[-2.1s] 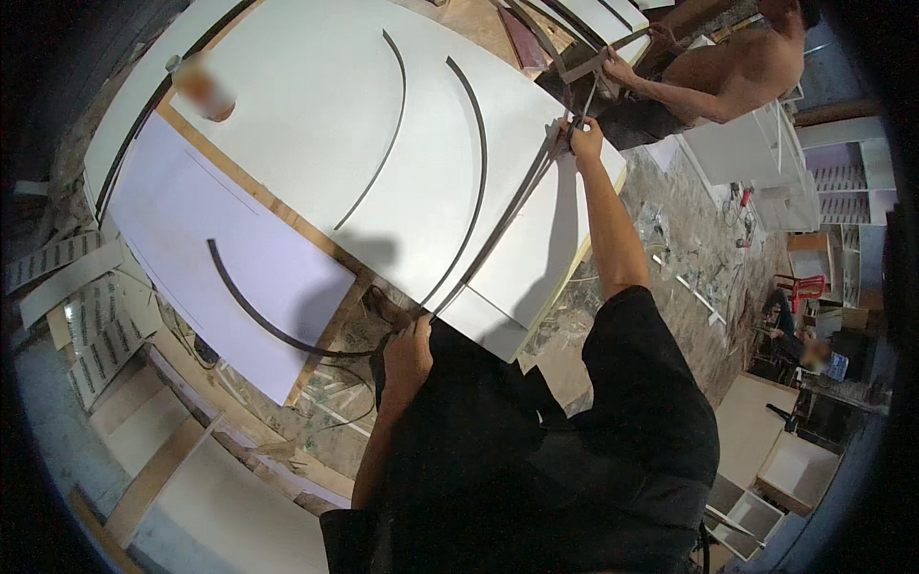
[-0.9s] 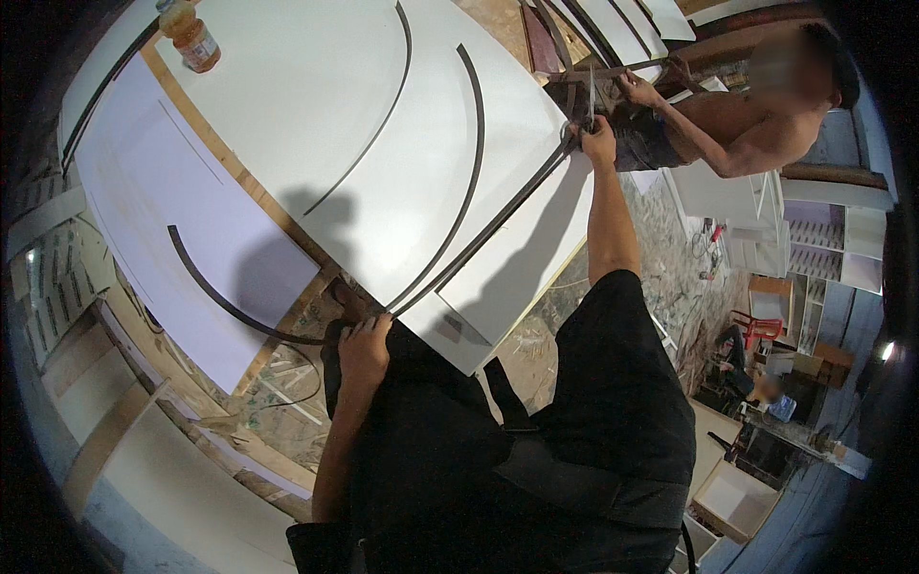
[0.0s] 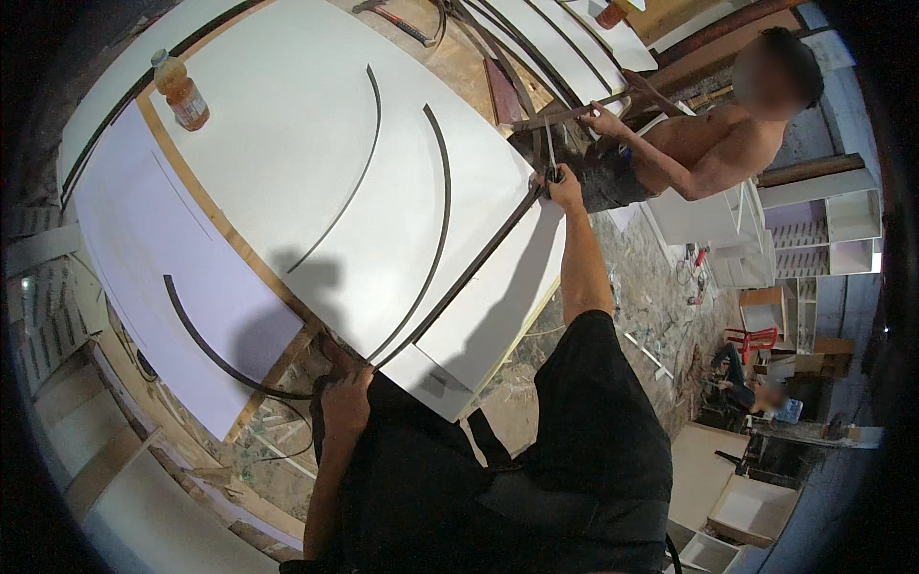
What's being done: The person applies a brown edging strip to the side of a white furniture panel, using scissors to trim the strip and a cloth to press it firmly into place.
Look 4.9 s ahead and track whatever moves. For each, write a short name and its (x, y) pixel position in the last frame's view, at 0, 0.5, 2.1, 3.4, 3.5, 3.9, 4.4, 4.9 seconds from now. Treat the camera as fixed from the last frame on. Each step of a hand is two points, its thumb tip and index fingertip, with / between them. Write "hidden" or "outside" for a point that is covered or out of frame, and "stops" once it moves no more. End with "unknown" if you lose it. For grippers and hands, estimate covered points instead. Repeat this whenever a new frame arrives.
black-handled scissors: (551, 158) (566, 158) (561, 269) (397, 395) (394, 394) (400, 397) (428, 378) (339, 323)
long brown edging strip: (373, 367) (376, 363) (372, 362) (393, 359) (395, 358) (339, 375) (186, 374) (335, 147)
left hand: (363, 380)/(367, 370) (363, 382)/(372, 363) (351, 383)/(352, 377) (361, 383)/(372, 367) (362, 382)/(372, 364) (366, 383)/(371, 368) (312, 390)/(309, 370) (439, 429)/(449, 405)
right hand: (539, 179)/(550, 171) (560, 181)/(564, 170) (548, 278)/(551, 267) (394, 394)/(427, 410) (394, 395)/(426, 409) (402, 403)/(427, 407) (423, 383)/(425, 360) (414, 250)/(414, 227)

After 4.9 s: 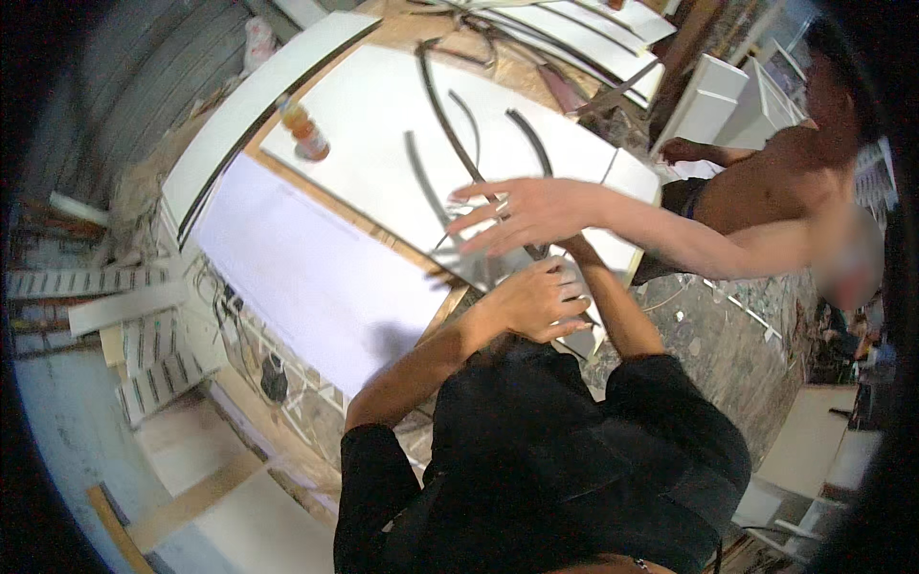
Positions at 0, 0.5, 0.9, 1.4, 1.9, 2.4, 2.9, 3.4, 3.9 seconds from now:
black-handled scissors: (481, 287) (502, 214) stops
brown edging strip: (475, 136) (475, 136) (475, 136) (432, 128) (677, 188) (695, 294) (669, 271) (616, 334) (451, 222)
long brown edging strip: (457, 143) (606, 193) (661, 146) hidden hidden hidden hidden hidden hidden
left hand: (583, 327)/(587, 307) (622, 279)/(636, 259) (460, 238)/(441, 215) (391, 192)/(394, 182) (543, 315)/(544, 290) (590, 239)/(560, 215) (572, 294)/(542, 276) (524, 324)/(504, 307) (346, 428)/(355, 429)
right hand: (533, 214)/(528, 200) (623, 215)/(616, 201) (621, 242)/(616, 235) (510, 253)/(517, 233) (632, 272)/(635, 267) (670, 337)/(661, 339) (648, 309)/(635, 305) (651, 324)/(640, 322) (471, 272)/(465, 287)

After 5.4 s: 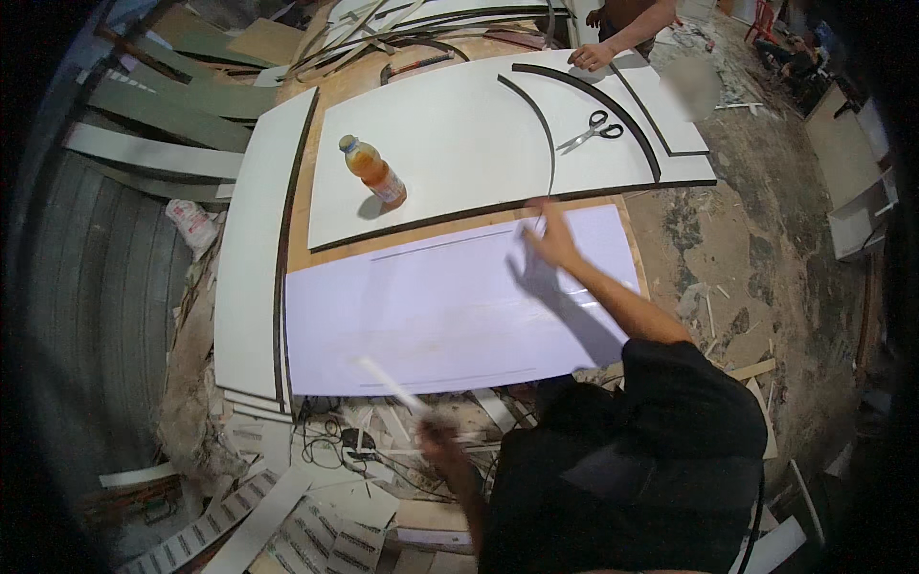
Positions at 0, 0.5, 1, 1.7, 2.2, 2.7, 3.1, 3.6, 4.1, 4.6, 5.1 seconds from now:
brown edging strip: (547, 132) (547, 132) (547, 132) (547, 132) (547, 132) (547, 132) (547, 132) (535, 144) (678, 95) (691, 111) (688, 88)
small white furniture panel: (661, 108) (661, 108) (661, 108) (645, 95) (630, 96) (634, 108) (646, 110) (635, 101) stops
white spacer stick: (398, 390) (614, 380) (724, 186) (714, 107) (679, 106) (696, 122) stops
left hand: (431, 424)/(429, 419) (627, 406)/(611, 398) (681, 295)/(669, 280) (680, 160)/(659, 125) (661, 156)/(656, 127) (671, 167)/(667, 136) (680, 162)/(665, 140) (545, 173)/(528, 172) (682, 156)/(671, 146) (714, 180)/(701, 177) (720, 158)/(701, 147)
right hand: (518, 232)/(527, 213) (605, 387)/(591, 365) (700, 217)/(696, 210) (695, 134)/(690, 136) (670, 135)/(667, 127) (681, 143)/(677, 133) (695, 146)/(689, 142) (731, 147)/(728, 145) (680, 62)/(668, 61) (680, 69)/(668, 68) (677, 48)/(665, 50)

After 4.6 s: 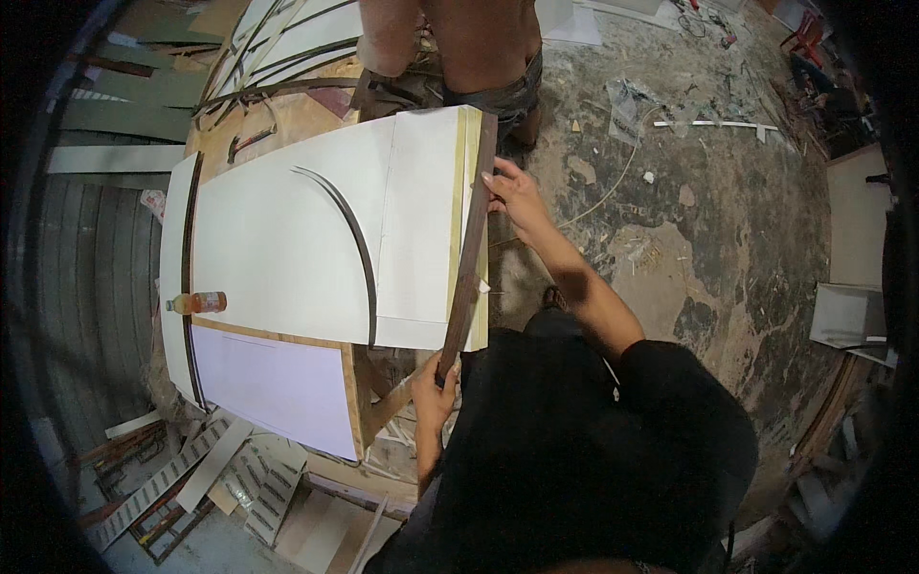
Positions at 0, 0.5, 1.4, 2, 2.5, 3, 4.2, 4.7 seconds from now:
brown edging strip: (470, 258) (459, 233) (511, 149) (572, 105) (519, 203) (511, 247) (411, 338) (403, 345)
white spacer stick: (484, 287) (484, 287) (484, 287) (484, 287) (484, 287) (484, 287) (472, 263) (480, 209)
left hand: (452, 368)/(444, 352) (449, 361)/(427, 338) (355, 353)/(335, 345) (484, 259)/(459, 237) (413, 321)/(413, 306) (461, 382)/(459, 378) (417, 312)/(412, 325) (410, 322)/(410, 326)
right hand: (482, 177)/(482, 162) (476, 143)/(479, 130) (604, 49)/(612, 34) (648, 83)/(636, 49) (627, 178)/(629, 160) (528, 157)/(522, 146) (489, 283)/(491, 285) (511, 209)/(511, 216)

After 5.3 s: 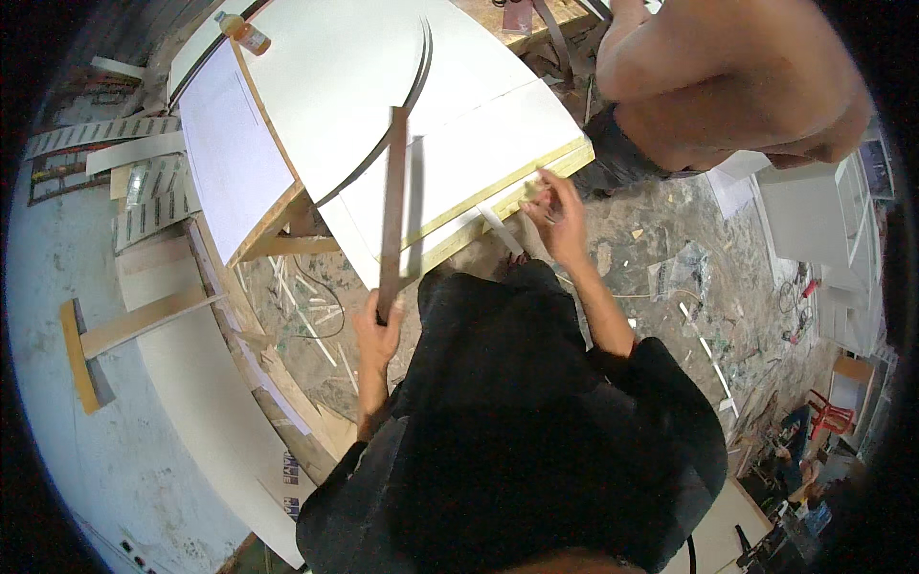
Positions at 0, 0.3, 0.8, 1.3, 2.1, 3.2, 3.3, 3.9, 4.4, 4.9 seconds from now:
brown edging strip: (393, 215) (370, 198) (350, 232) (346, 238) (474, 183) (461, 226) (464, 224) (463, 197) (454, 212) (458, 214)
small white furniture panel: (462, 161) (470, 166) (456, 164) (456, 159) (442, 166) stops
left hand: (400, 298)/(393, 298) (379, 285)/(368, 280) (366, 241)/(369, 247) (362, 245)/(364, 250) (433, 261)/(423, 248) (394, 272)/(378, 257) (396, 273)/(380, 259) (398, 259)/(388, 239) (396, 269)/(376, 251) (398, 273)/(373, 263)
right hand: (531, 200)/(543, 173) (582, 138)/(592, 124) (561, 118)/(561, 113) (568, 117)/(573, 108) (544, 141)/(548, 117) (557, 179)/(531, 162) (558, 176)/(532, 160) (542, 157)/(522, 143) (542, 159)/(525, 144) (549, 161)/(534, 146)

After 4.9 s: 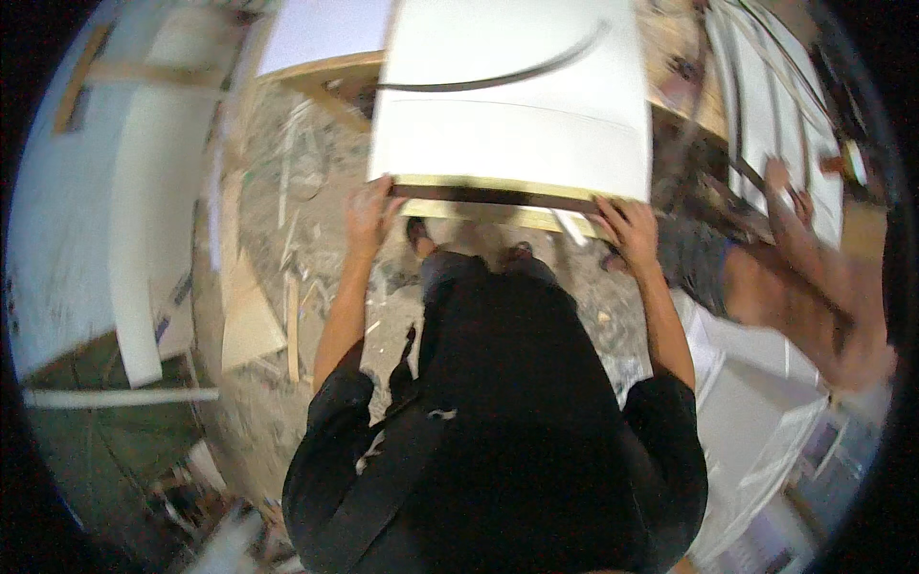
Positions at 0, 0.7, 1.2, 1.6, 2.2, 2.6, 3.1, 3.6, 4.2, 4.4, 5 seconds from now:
brown edging strip: (495, 195) (514, 188) (512, 188) (511, 188) (517, 188) (525, 188) (515, 189) (511, 186) (509, 189) (517, 186) (524, 189)
left hand: (403, 199)/(390, 174) (407, 190)/(407, 170) (403, 191)/(411, 174) (400, 191)/(411, 172) (397, 190)/(409, 172) (394, 190)/(407, 171) (392, 193)/(401, 173) (392, 192)/(394, 168) (389, 191)/(379, 185) (384, 184)/(378, 179) (376, 187)/(370, 182)
right hand: (602, 219)/(602, 198) (602, 209)/(608, 190) (605, 208)/(608, 191) (607, 206)/(609, 189) (610, 209)/(616, 190) (619, 209)/(626, 193) (623, 207)/(627, 190) (628, 208)/(629, 187) (640, 205)/(653, 195) (637, 207)/(648, 199) (631, 207)/(650, 201)

